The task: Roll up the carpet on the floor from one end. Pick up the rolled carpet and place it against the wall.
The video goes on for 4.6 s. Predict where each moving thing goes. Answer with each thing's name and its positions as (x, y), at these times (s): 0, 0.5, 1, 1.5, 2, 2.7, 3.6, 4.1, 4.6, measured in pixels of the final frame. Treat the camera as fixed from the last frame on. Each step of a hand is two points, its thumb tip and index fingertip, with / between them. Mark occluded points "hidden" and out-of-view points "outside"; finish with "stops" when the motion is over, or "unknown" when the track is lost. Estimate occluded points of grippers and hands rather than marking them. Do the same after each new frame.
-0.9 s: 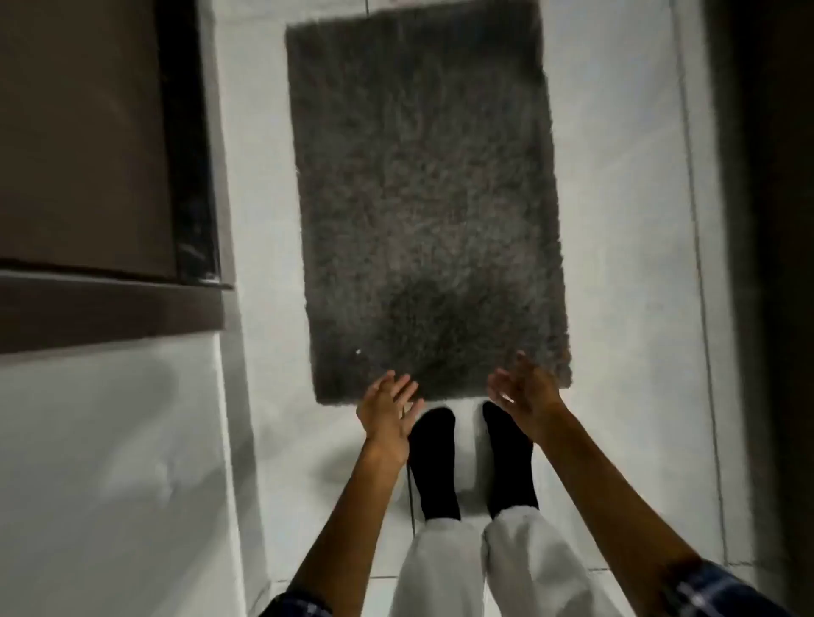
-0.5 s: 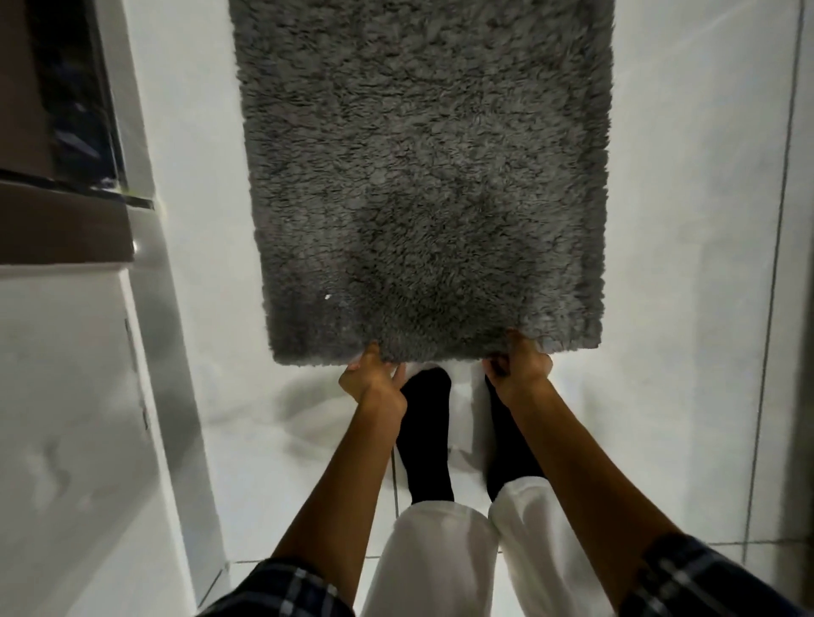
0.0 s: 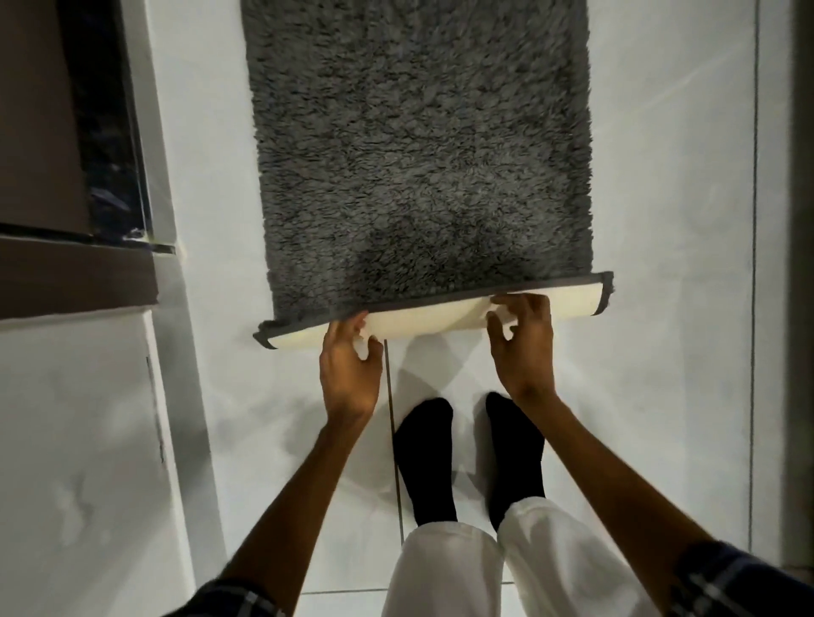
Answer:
gray shaggy carpet with cream backing: (426, 165) (427, 157) (420, 90) (419, 28) outside outside outside outside outside
left hand: (372, 338)/(365, 313) (388, 289)/(369, 262) (422, 272)/(391, 223) (405, 177)/(382, 125) (413, 58)/(385, 16) outside outside outside outside
right hand: (493, 316)/(498, 303) (479, 279)/(487, 258) (477, 210)/(485, 208) (432, 183)/(466, 130) (438, 96)/(463, 48) outside outside outside outside

